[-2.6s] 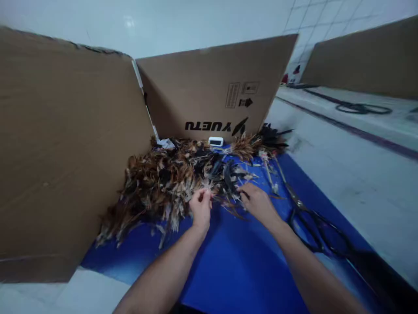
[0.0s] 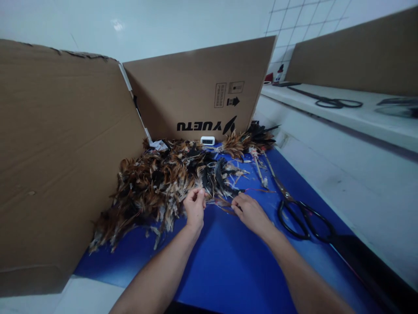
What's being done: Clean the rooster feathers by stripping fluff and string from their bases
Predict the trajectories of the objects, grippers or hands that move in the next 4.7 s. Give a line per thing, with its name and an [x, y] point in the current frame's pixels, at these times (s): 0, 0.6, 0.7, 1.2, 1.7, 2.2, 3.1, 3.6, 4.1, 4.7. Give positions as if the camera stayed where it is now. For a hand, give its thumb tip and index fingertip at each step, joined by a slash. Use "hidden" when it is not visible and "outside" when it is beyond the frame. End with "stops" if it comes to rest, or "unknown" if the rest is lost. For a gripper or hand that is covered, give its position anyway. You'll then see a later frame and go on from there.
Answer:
small bunch of dark rooster feathers: [206, 177] [208, 178] [208, 178] [207, 178] [208, 178] [216, 181] [240, 196] [237, 198] [250, 208] [258, 219]
left hand: [203, 189]/[204, 191] [204, 190]/[205, 192] [204, 190]/[204, 192] [203, 189]/[204, 192] [204, 190]/[204, 192] [209, 195]/[212, 196] [222, 205]/[225, 205] [226, 207]/[229, 204] [235, 215]/[239, 214] [239, 223]/[243, 222]
right hand: [235, 205]/[233, 209] [233, 206]/[233, 210] [232, 209]/[232, 213] [233, 217]/[234, 219] [232, 220]/[233, 224] [223, 203]/[217, 204] [225, 210]/[222, 210] [230, 207]/[228, 211] [230, 204]/[227, 204] [230, 200]/[227, 199]

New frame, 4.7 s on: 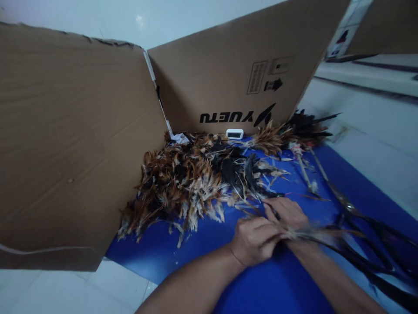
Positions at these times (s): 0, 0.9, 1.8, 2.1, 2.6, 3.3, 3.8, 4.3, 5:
small bunch of dark rooster feathers: [315, 235] [305, 230] [250, 181] [247, 177] stops
left hand: [285, 236]/[289, 235] [275, 227]/[281, 228] [237, 192]/[237, 196] [235, 190]/[235, 194] [234, 188]/[235, 194] stops
right hand: [266, 204]/[261, 202] [264, 204]/[260, 199] [257, 205]/[250, 201] [272, 192]/[264, 187] [270, 168]/[269, 167] [283, 162]/[280, 160] [282, 170]/[273, 166] [252, 154]/[249, 151] [248, 148]/[245, 149]

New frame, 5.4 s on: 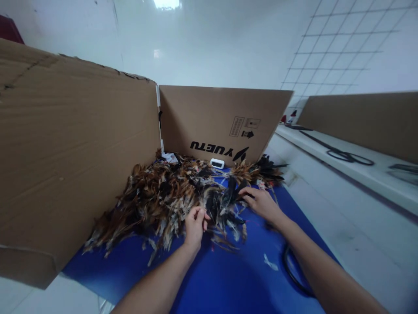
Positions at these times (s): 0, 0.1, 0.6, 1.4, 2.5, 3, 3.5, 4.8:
small bunch of dark rooster feathers: [214, 201] [214, 200] [216, 202] [216, 204] [217, 206] [225, 210] [228, 212] [228, 213]
broad black feather: [231, 190] [241, 192] [239, 204] [265, 197] [252, 205] stops
short black feather: hidden hidden hidden [244, 232] [239, 221] [251, 224] [251, 233] [246, 235]
left hand: [204, 208]/[206, 214] [204, 208]/[206, 214] [207, 210]/[207, 214] [210, 212]/[210, 217] [210, 213]/[209, 217] [218, 221]/[218, 227] [225, 229]/[222, 235] [227, 232]/[226, 239]
right hand: [245, 196]/[239, 196] [249, 198]/[242, 198] [256, 213]/[256, 215] [262, 216]/[262, 228] [246, 229]/[250, 236] [244, 226]/[243, 222] [237, 229]/[236, 226] [234, 231]/[232, 228]

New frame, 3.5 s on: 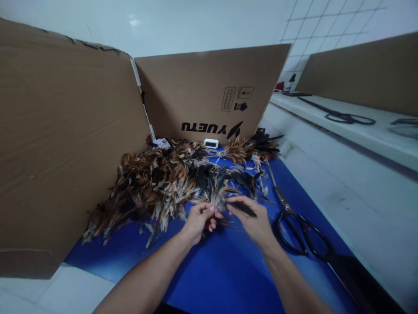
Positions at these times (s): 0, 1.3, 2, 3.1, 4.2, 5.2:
small bunch of dark rooster feathers: [220, 190] [220, 191] [220, 188] [207, 182] stops
short black feather: [242, 208] [238, 210] [231, 198] hidden hidden hidden
slender dark feather with pale base: hidden hidden hidden [223, 187] [237, 190] [231, 189]
left hand: [217, 206]/[216, 212] [219, 209]/[219, 215] [216, 204]/[214, 212] [201, 194]/[201, 201] stops
right hand: [229, 205]/[228, 203] [226, 208]/[224, 205] [250, 198]/[250, 197] [234, 200]/[233, 204] [248, 201]/[246, 201] [239, 203]/[237, 206]

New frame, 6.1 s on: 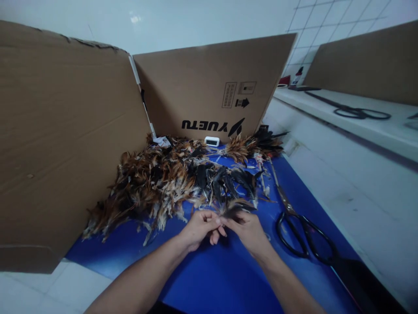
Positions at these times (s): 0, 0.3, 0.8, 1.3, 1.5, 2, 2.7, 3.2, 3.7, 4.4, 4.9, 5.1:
right hand: [221, 217]/[224, 223] [221, 219]/[225, 224] [222, 215]/[224, 219] [222, 215]/[223, 218] [222, 216]/[223, 218] [224, 215]/[225, 219] [222, 216]/[223, 221] [222, 217]/[222, 221] [222, 215]/[221, 214] [223, 216]/[222, 219] [224, 213]/[221, 213] [224, 213]/[222, 213]

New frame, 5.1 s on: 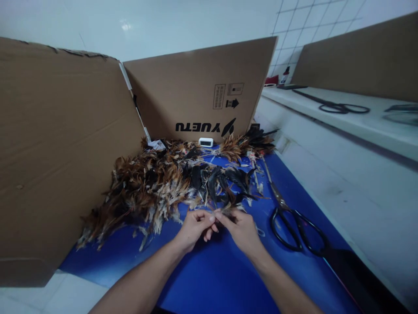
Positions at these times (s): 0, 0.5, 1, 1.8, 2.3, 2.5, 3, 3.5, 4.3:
small bunch of dark rooster feathers: [227, 205] [225, 207] [224, 208] [223, 200] [220, 201] [219, 201] [220, 202] [224, 210] [215, 203]
left hand: [215, 216]/[216, 224] [218, 219]/[217, 227] [216, 217]/[216, 230] [216, 215]/[215, 226] [216, 217]/[217, 226] [215, 218]/[217, 226] [215, 220]/[216, 228] [210, 228]/[215, 235] [199, 219]/[207, 225]
right hand: [218, 213]/[216, 213] [217, 213]/[214, 213] [217, 213]/[217, 218] [217, 213]/[217, 218] [215, 216]/[217, 218] [215, 216]/[216, 218] [216, 216]/[217, 221] [196, 206]/[194, 207] [173, 184]/[170, 189]

